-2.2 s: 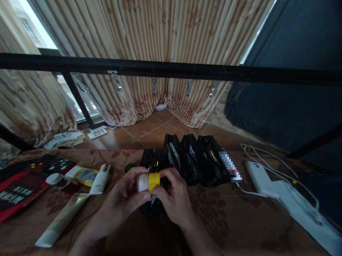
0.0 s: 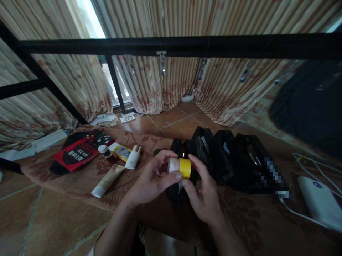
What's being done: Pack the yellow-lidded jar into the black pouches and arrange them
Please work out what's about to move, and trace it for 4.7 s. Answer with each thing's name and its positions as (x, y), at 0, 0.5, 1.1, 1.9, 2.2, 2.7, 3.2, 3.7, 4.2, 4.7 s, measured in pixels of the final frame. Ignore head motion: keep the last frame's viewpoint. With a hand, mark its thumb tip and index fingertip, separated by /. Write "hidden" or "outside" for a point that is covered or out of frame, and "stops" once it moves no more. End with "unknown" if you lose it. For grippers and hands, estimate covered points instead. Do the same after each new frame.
left hand: (183, 176)/(178, 160) (184, 180)/(179, 159) (186, 188)/(183, 164) (183, 184)/(179, 160) (184, 182)/(179, 160) (184, 183)/(181, 161) (183, 181)/(180, 159) (183, 182)/(180, 161) stops
right hand: (183, 180)/(189, 157) (186, 178)/(188, 159) (189, 177)/(188, 165) (187, 177)/(187, 162) (186, 178)/(190, 158) (188, 176)/(185, 162) (185, 180)/(187, 159) (185, 179)/(190, 157) (185, 177)/(185, 161) (185, 180)/(187, 159)

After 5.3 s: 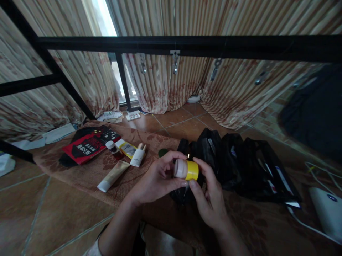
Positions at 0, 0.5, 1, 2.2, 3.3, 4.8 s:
white jar with yellow lid: (186, 170) (187, 171) (188, 171) (189, 169) (212, 166) (209, 166)
left hand: (190, 185)/(187, 161) (191, 187)/(189, 164) (191, 187)/(189, 161) (194, 183)/(189, 159) (179, 170)/(180, 152) (174, 169)/(179, 153)
right hand: (191, 181)/(194, 160) (191, 183)/(196, 159) (194, 180)/(194, 162) (197, 175)/(192, 163) (217, 180)/(218, 157) (221, 168)/(217, 151)

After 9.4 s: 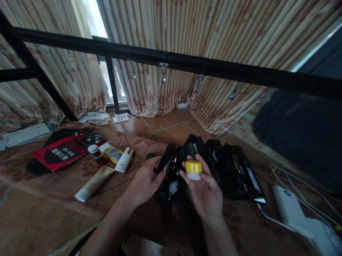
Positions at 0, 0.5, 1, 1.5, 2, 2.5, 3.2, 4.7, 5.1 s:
white jar with yellow lid: (193, 170) (193, 170) (192, 169) (189, 167) (187, 167) (188, 167) (188, 167) (182, 172) (182, 174)
left hand: (164, 171)/(163, 158) (164, 171)/(164, 159) (164, 170)/(163, 158) (166, 171)/(164, 159) (166, 171)/(165, 159) (165, 171)/(164, 159) (165, 171)/(163, 159) (165, 173)/(165, 159) (176, 188)/(182, 163)
right hand: (203, 171)/(199, 158) (202, 171)/(198, 158) (201, 171)/(197, 156) (195, 170)/(195, 156) (190, 171)/(191, 156) (191, 171)/(191, 158) (192, 170)/(191, 159) (184, 182)/(187, 161) (185, 185)/(186, 160)

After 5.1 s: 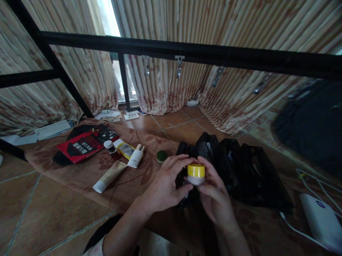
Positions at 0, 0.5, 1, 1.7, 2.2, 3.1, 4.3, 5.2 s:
white jar with yellow lid: (196, 174) (193, 175) (189, 173) (191, 171) (189, 168) (189, 170) (188, 170) (192, 172)
left hand: (190, 187)/(196, 162) (190, 186)/(196, 164) (185, 184)/(192, 165) (190, 182)/(190, 160) (189, 178)/(189, 160) (191, 183)/(190, 161) (192, 183)/(190, 162) (173, 172)/(182, 159)
right hand: (199, 185)/(200, 160) (199, 185)/(197, 160) (190, 185)/(193, 162) (192, 182)/(195, 161) (193, 178)/(190, 163) (194, 178)/(190, 163) (193, 178)/(189, 163) (192, 180)/(195, 167)

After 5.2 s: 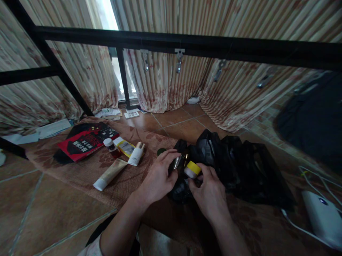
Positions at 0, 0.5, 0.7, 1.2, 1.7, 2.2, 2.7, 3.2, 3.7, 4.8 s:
white jar with yellow lid: (192, 170) (190, 160) stops
left hand: (174, 170)/(183, 156) (172, 172)/(185, 158) (182, 180)/(190, 165) (184, 194)/(188, 194) (183, 185)/(191, 174) (186, 184)/(195, 182) (187, 185)/(191, 185) (188, 186)/(189, 190) (185, 184)/(191, 189) (186, 187)/(190, 193)
right hand: (193, 178)/(196, 165) (200, 171)/(196, 164) (210, 171)/(206, 166) (215, 178)/(209, 172) (195, 189)/(193, 170) (194, 188)/(193, 175) (194, 190)/(189, 184) (194, 189)/(189, 188) (195, 190)/(191, 186) (199, 194)/(192, 190)

